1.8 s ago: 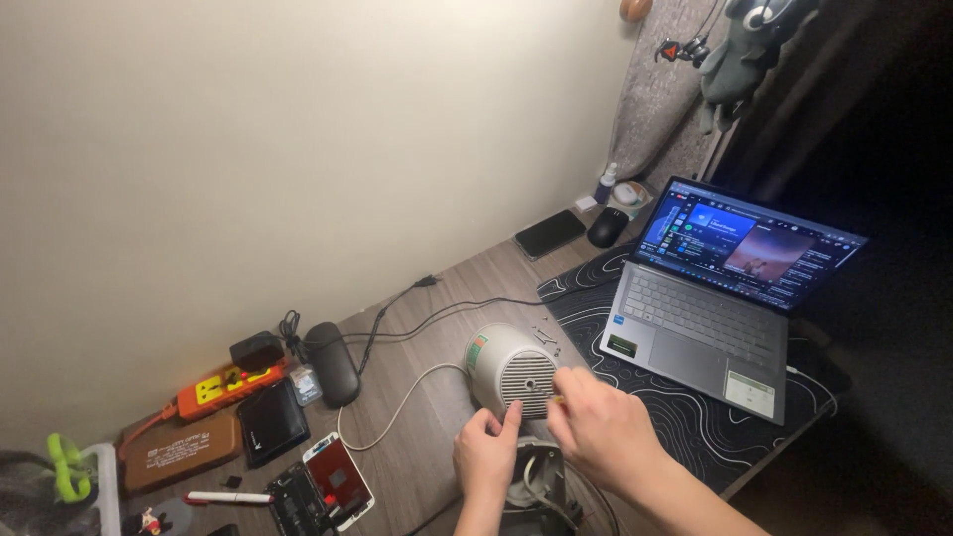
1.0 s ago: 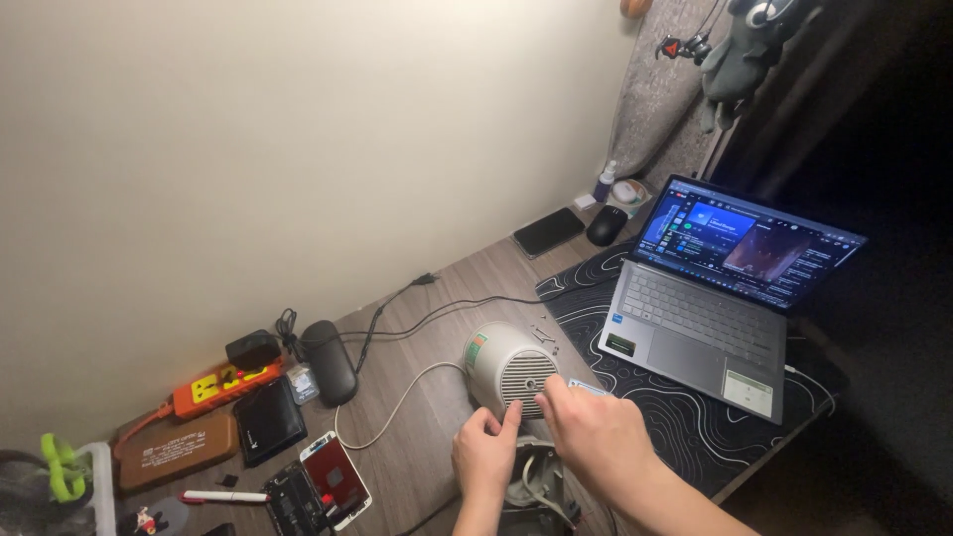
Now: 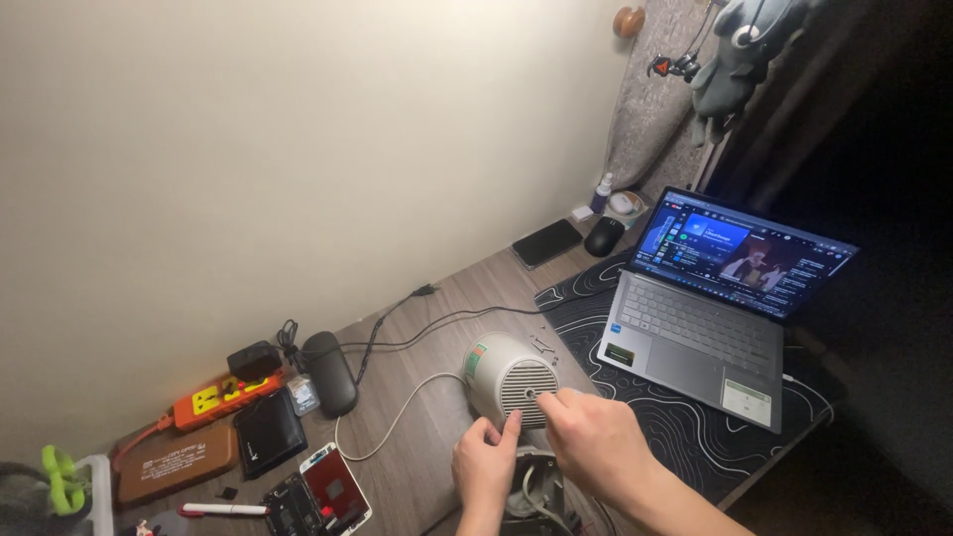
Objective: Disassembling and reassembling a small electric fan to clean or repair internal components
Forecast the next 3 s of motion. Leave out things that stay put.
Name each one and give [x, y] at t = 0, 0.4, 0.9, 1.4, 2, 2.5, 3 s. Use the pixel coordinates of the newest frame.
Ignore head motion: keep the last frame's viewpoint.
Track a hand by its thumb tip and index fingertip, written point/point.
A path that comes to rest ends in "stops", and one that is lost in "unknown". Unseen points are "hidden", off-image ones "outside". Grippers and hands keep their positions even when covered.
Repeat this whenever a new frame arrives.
right hand: [557, 418]/[561, 426] [579, 409]/[565, 412] [574, 416]/[552, 412] [573, 431]/[551, 423] [559, 429]/[560, 433] [552, 416]/[543, 429] [558, 419]/[547, 421]

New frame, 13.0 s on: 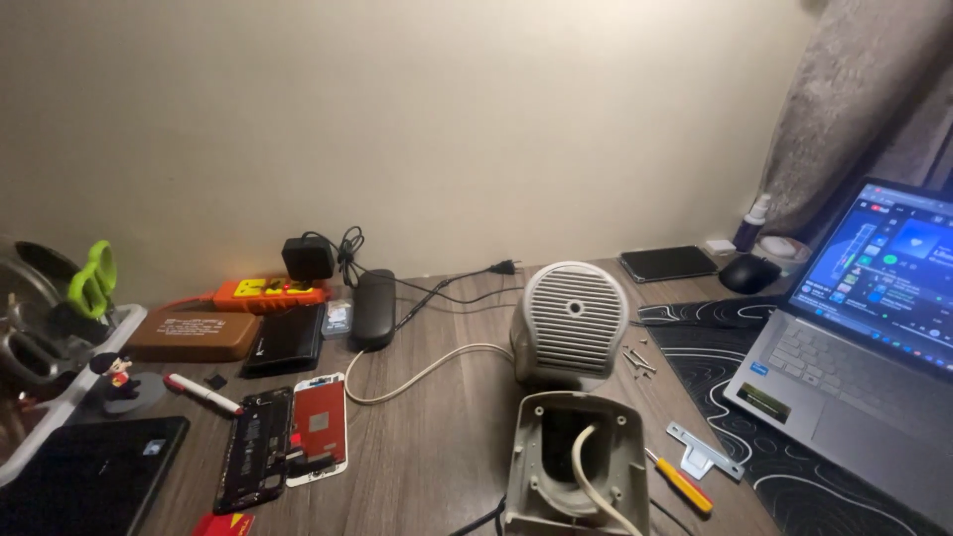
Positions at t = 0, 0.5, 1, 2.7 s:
small grey electric fan body: [573, 405] [562, 383] [548, 357] [528, 339]

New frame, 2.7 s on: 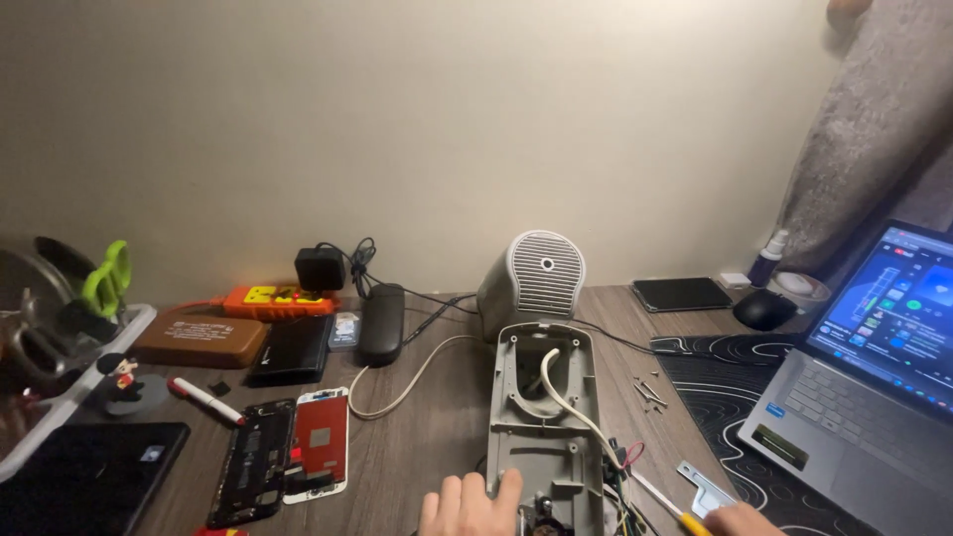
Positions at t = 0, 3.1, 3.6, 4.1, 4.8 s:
left hand: [468, 509]/[503, 488] [483, 502]/[517, 494] [483, 508]/[518, 493] [478, 507]/[515, 503] outside/[520, 501]

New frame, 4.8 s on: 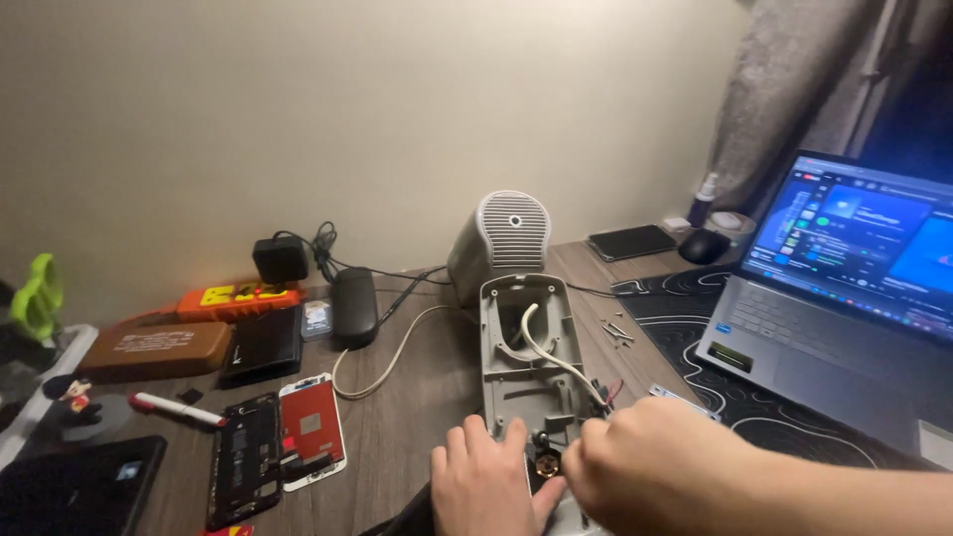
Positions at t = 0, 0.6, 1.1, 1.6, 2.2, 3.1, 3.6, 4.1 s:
right hand: [599, 475]/[610, 471] [598, 478]/[603, 462] [618, 466]/[615, 476] [607, 463]/[610, 471] [620, 466]/[624, 483] [628, 475]/[623, 467] [625, 488]/[624, 492] [625, 469]/[633, 489]

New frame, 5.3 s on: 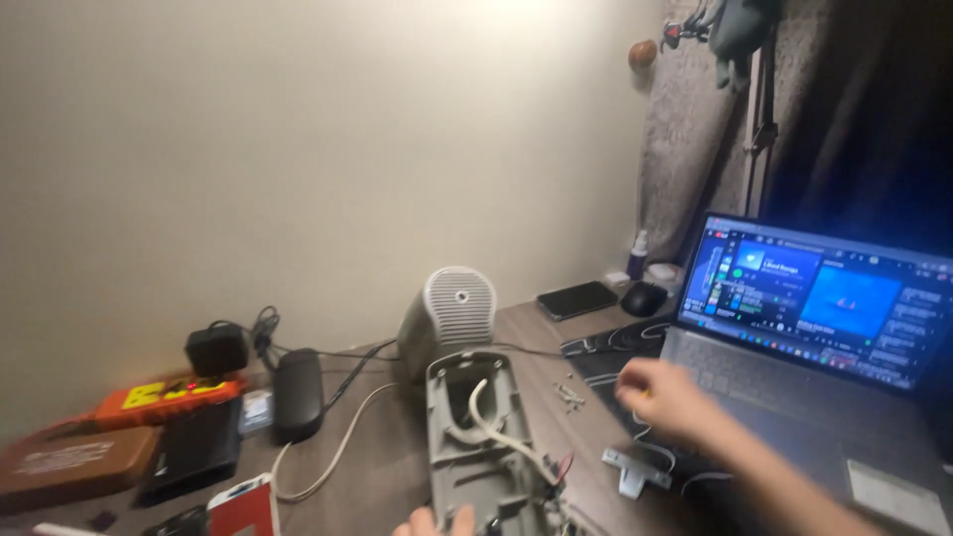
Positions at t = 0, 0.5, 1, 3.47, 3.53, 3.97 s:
yellow-handled screwdriver: hidden hidden [598, 404] [623, 419] [622, 419] [625, 437]
right hand: [623, 394]/[620, 396] [584, 411]/[576, 407] [586, 414]/[584, 411] [593, 425]/[596, 432] [592, 425]/[596, 431] [592, 455]/[589, 455]

